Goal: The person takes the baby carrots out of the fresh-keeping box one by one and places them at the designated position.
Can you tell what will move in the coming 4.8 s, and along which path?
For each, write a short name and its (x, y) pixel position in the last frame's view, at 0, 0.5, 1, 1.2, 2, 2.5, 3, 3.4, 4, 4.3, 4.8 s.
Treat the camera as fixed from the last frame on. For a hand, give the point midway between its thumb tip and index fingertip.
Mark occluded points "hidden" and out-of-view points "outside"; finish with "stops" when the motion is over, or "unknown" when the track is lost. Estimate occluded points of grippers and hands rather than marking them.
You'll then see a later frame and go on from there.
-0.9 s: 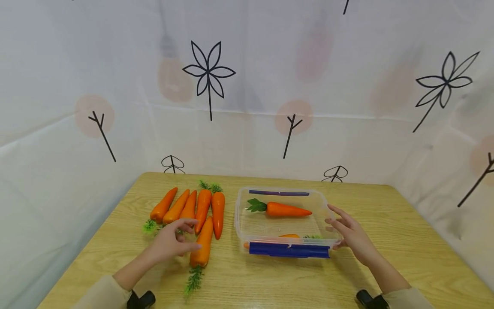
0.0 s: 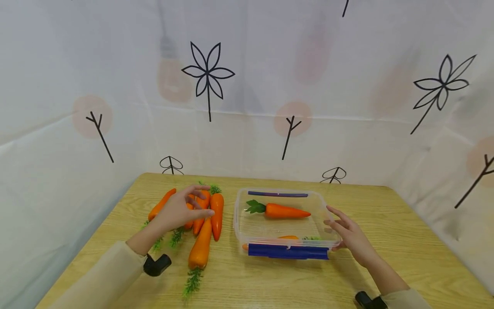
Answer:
red-orange carrot with broad leaves: (285, 212) (285, 212) (285, 212) (285, 212) (285, 212) (287, 212) (288, 223) (294, 217) (292, 193) (282, 182) (255, 173)
left hand: (218, 202) (239, 187) (270, 174) (278, 175) (295, 197) (291, 214) (288, 221) (292, 218) (291, 197) (284, 188) (260, 180)

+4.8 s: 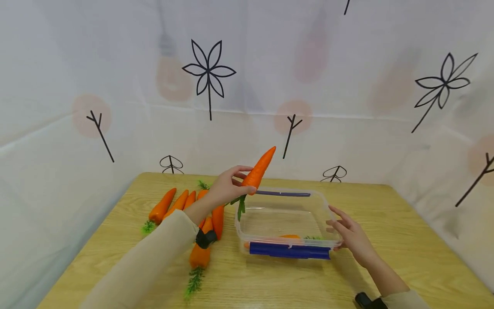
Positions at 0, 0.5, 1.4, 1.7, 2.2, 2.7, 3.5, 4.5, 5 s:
red-orange carrot with broad leaves: (257, 173) (225, 174) (175, 203) (168, 217) (163, 236) (162, 244) (165, 241) stops
left hand: (262, 180) (230, 183) (182, 212) (175, 225) (170, 243) (171, 249) (165, 231) (200, 201) (229, 194)

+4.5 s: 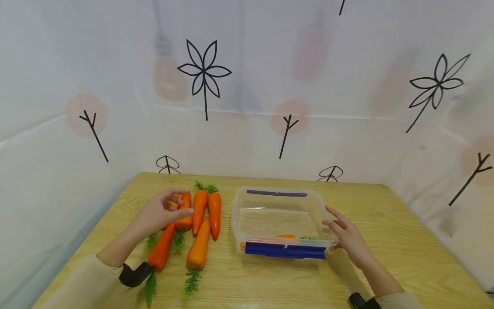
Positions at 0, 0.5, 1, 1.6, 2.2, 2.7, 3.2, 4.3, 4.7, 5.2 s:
orange carrot with short bushy leaves: (276, 240) (276, 240) (276, 240) (276, 240) (276, 240) (276, 240) (277, 241) (272, 198) (254, 186) (223, 188)
left hand: (197, 203) (226, 196) (245, 188) (274, 191) (298, 202) (299, 232) (295, 243) (288, 182) (266, 169) (234, 169)

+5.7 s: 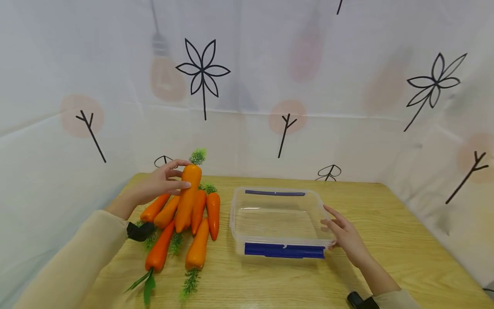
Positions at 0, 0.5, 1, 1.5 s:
orange carrot with short bushy leaves: (188, 197) (160, 212) (138, 232) (136, 250)
left hand: (198, 176) (169, 190) (147, 212) (147, 227)

